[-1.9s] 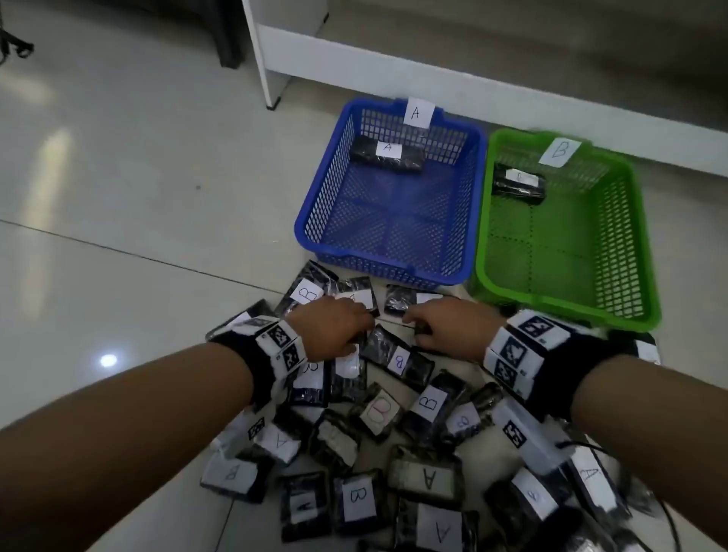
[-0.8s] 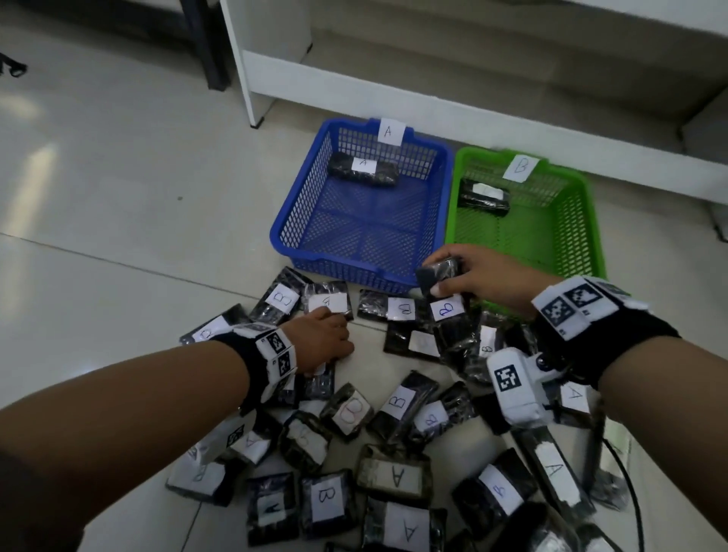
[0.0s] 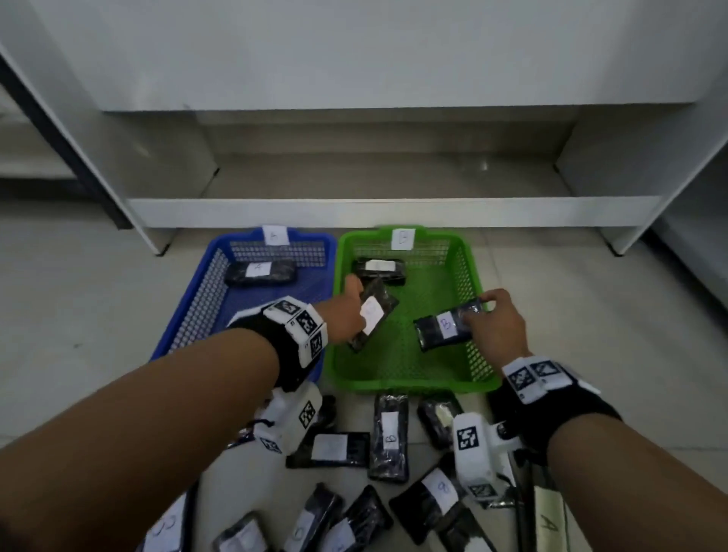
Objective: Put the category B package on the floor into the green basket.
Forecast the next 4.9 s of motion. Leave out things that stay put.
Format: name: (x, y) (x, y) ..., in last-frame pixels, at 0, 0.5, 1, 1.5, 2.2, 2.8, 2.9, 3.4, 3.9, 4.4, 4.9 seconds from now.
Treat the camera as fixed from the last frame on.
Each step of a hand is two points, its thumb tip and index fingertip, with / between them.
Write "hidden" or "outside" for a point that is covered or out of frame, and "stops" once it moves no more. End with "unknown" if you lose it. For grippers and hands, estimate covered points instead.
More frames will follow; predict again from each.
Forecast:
black package with blue-ink B label: (447, 327) (432, 326) (427, 332) (425, 337) (423, 344) stops
dark wrapped package with white B label: (371, 313) (394, 336) (398, 342) stops
short wrapped package with white B label: (240, 416) (240, 416) (240, 416) (240, 416) (240, 416) (239, 428) (235, 432) (274, 440) (382, 323) (378, 312) (380, 320)
flat black package with white label: (330, 448) (330, 448) (330, 448) (330, 448) (320, 439) (335, 444) (328, 450) (373, 368) (454, 318) (460, 304) (457, 315)
left hand: (364, 316)/(359, 296) (390, 337)/(380, 322) (386, 332)/(385, 325) (230, 358)/(246, 341) (226, 431)/(234, 394) (225, 441)/(240, 401) (223, 438)/(239, 404) (252, 436)/(282, 412) (371, 333)/(372, 315) (387, 335)/(379, 330) (393, 347)/(380, 335)
right hand: (467, 316)/(478, 301) (445, 328)/(449, 323) (423, 340)/(438, 351) (360, 346)/(356, 330) (314, 435)/(325, 417) (347, 450)/(349, 422) (342, 452)/(341, 429) (380, 396)/(384, 368) (469, 339)/(460, 334) (451, 331)/(453, 317) (447, 338)/(460, 336)

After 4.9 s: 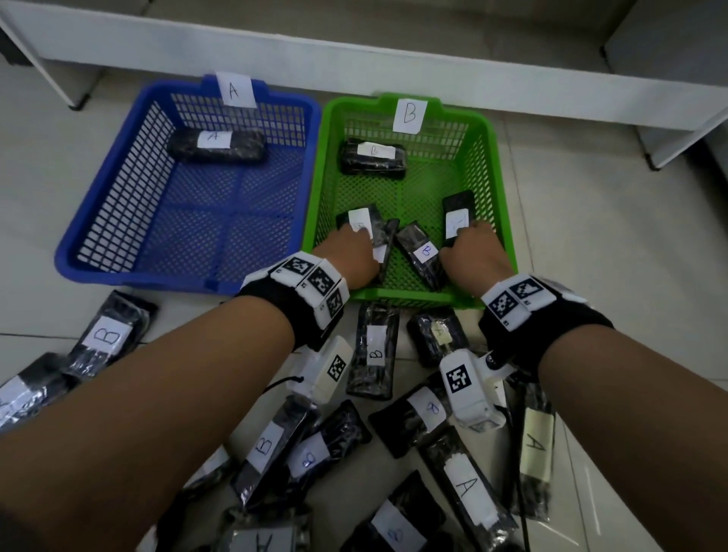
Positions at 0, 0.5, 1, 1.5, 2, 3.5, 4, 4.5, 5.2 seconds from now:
flat black package with white label: (457, 221) (443, 225) (451, 234) stops
long shiny package with B label: (375, 349) (375, 349) (375, 349) (380, 350) (329, 360) (380, 187) (377, 179) (376, 188) (376, 188)
rounded black package with B label: (415, 414) (415, 414) (415, 414) (410, 424) (420, 410) (417, 208) (417, 197) stops
small package with yellowish A label: (439, 335) (439, 335) (439, 335) (439, 335) (439, 335) (439, 335) (439, 335) (439, 335) (430, 368)
left hand: (375, 256)/(359, 241) (349, 286)/(364, 262) (384, 374)/(346, 346) (375, 389)/(358, 346) (317, 351)/(321, 328) (359, 203)/(366, 187) (379, 228)/(382, 185) (423, 357)/(448, 345) (411, 376)/(436, 351)
right hand: (441, 248)/(456, 247) (433, 234)/(447, 220) (444, 408)/(432, 374) (429, 431)/(416, 399) (432, 416)/(439, 398) (413, 213)/(421, 190) (409, 227)/(434, 183) (537, 301)/(569, 262) (468, 394)/(503, 364)

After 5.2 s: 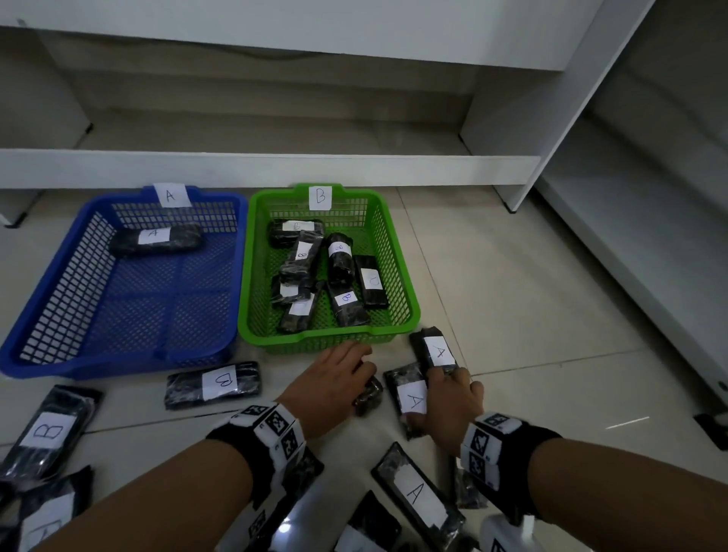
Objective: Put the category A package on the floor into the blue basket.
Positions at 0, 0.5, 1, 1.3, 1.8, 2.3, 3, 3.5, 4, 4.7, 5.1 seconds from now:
small package with yellowish A label: (367, 395) (310, 372) (103, 297) (105, 304) (140, 331) (131, 332) stops
black package with white A label: (411, 398) (378, 373) (236, 285) (187, 297) (189, 324) (186, 325) (195, 323) stops
short black package with white A label: (436, 351) (436, 351) (436, 351) (436, 351) (436, 351) (436, 351) (436, 351) (429, 351) (442, 318) (268, 270) (193, 272)
long black package with long white A label: (417, 494) (417, 494) (417, 494) (417, 494) (417, 494) (417, 494) (417, 494) (419, 502) (418, 466) (114, 292) (86, 315)
left hand: (351, 404)/(368, 376) (318, 395)/(313, 353) (110, 313)/(95, 267) (102, 321)/(85, 276) (134, 343)/(117, 332) (118, 324)/(111, 326) (279, 422)/(300, 398) (413, 489)/(433, 439) (409, 466)/(405, 441) (90, 311)/(65, 299) (54, 333)/(53, 315)
right hand: (404, 411)/(428, 379) (382, 394)/(386, 374) (249, 302)/(221, 268) (200, 306)/(182, 302) (179, 325)/(198, 336) (169, 325)/(186, 323) (431, 351)/(449, 326) (425, 367)/(443, 340) (437, 335)/(457, 305) (263, 289)/(269, 270) (192, 287)/(193, 270)

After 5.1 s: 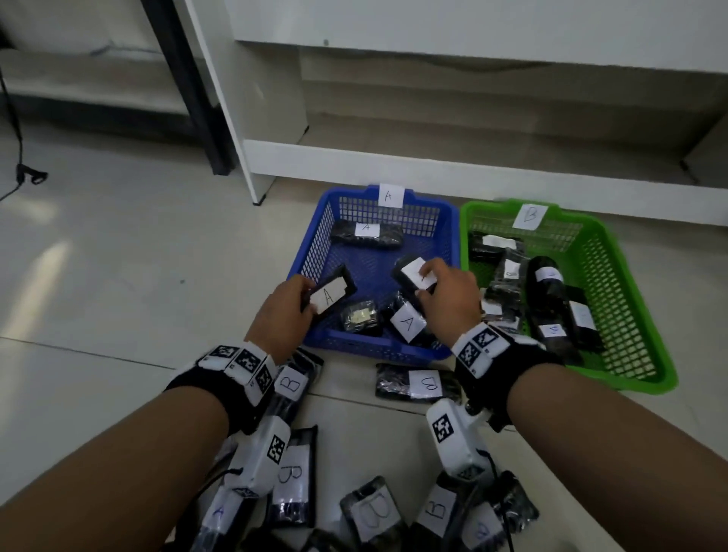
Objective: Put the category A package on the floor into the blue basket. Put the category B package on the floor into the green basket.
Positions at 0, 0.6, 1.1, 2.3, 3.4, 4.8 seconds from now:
short black package with white A label: (416, 274) (410, 289) stops
long black package with long white A label: (329, 294) (317, 300) stops
long package with yellow A label: hidden hidden hidden outside (686, 411) (378, 286)
wide black package with B label: hidden hidden hidden outside (537, 339) (529, 349)
left hand: (311, 304)/(312, 289) (300, 301)/(300, 297) (305, 294)/(301, 279) outside (531, 329)/(516, 318) (309, 309)/(295, 280)
right hand: (420, 289)/(424, 274) (404, 301)/(416, 294) (405, 315)/(411, 282) (686, 547)/(662, 441) (701, 374)/outside (406, 291)/(409, 288)

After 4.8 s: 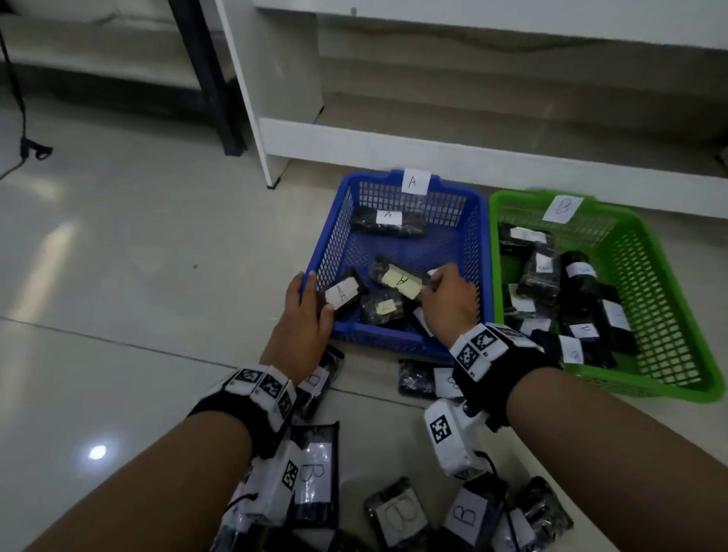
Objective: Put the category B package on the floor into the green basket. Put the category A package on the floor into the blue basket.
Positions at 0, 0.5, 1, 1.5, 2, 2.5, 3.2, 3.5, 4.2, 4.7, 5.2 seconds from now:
long package with yellow A label: (399, 280) (378, 278) stops
shiny black package with large B label: (317, 379) (317, 379) (306, 383) (367, 406) (469, 326) (529, 311) (544, 323) (544, 321) (528, 315) stops
shiny oblong package with B label: (435, 380) (435, 380) (432, 385) (436, 395) (501, 353) (659, 314) (612, 327) (605, 333) (604, 333) (613, 338) (613, 338)
left hand: (327, 303)/(313, 272) (328, 305)/(306, 276) (316, 386)/(289, 363) (373, 416)/(368, 382) (460, 330)/(458, 306) (515, 310)/(508, 286) (539, 329)/(533, 296) (546, 340)/(536, 297) (574, 347)/(547, 319) (624, 466)/(616, 425) (562, 459)/(575, 445)
right hand: (429, 286)/(433, 283) (420, 286)/(416, 280) (463, 440)/(446, 401) (465, 420)/(454, 388) (533, 386)/(521, 356) (689, 349)/(695, 310) (668, 348)/(652, 329) (632, 356)/(641, 335) (617, 358)/(598, 354) (673, 504)/(659, 491) outside

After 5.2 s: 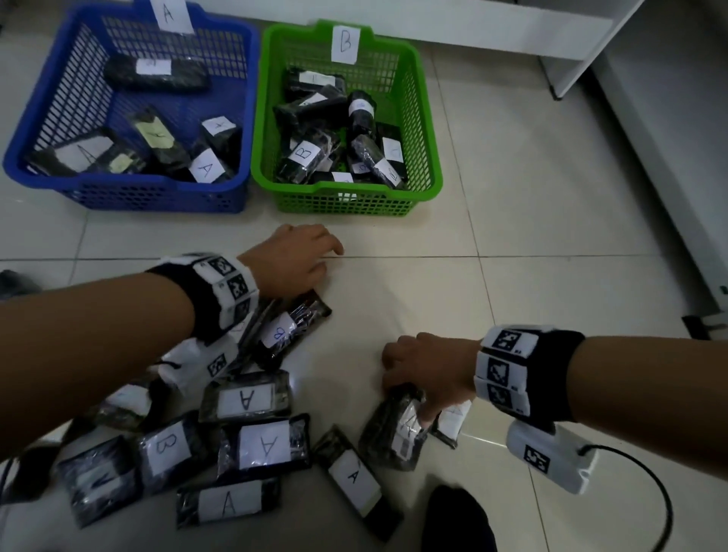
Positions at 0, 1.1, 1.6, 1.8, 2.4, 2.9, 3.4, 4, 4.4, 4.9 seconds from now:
crinkled black package with blue-ink B label: (286, 328) (321, 187) (342, 163) (351, 164) (351, 164) hidden hidden hidden hidden hidden
thick package with barcode A label: (398, 428) (407, 189) (420, 190) (412, 159) (194, 135) (145, 155) (141, 157) (135, 158) stops
small square package with red B label: (182, 348) (182, 348) (182, 348) (182, 348) (182, 348) (182, 348) (182, 348) (182, 348) (186, 345) (260, 237)
long black package with white B label: (246, 328) (246, 328) (246, 328) (246, 328) (246, 328) (246, 328) (246, 328) (246, 328) (268, 332) (319, 143)
left hand: (325, 264)/(342, 253) (306, 144)/(310, 147) (316, 170)/(310, 155) (323, 170)/(317, 157) (91, 137)/(87, 133) (100, 166)/(94, 152) (93, 164)/(91, 155) (180, 281)/(179, 241) (199, 350)/(208, 319) (256, 225)/(274, 213)
right hand: (419, 424)/(386, 391) (410, 214)/(431, 178) (420, 213)/(443, 179) (412, 184)/(443, 151) (208, 140)/(222, 117) (165, 161)/(182, 147) (162, 161)/(172, 151) (257, 310)/(228, 281) (281, 315)/(263, 304) (350, 163)/(342, 131)

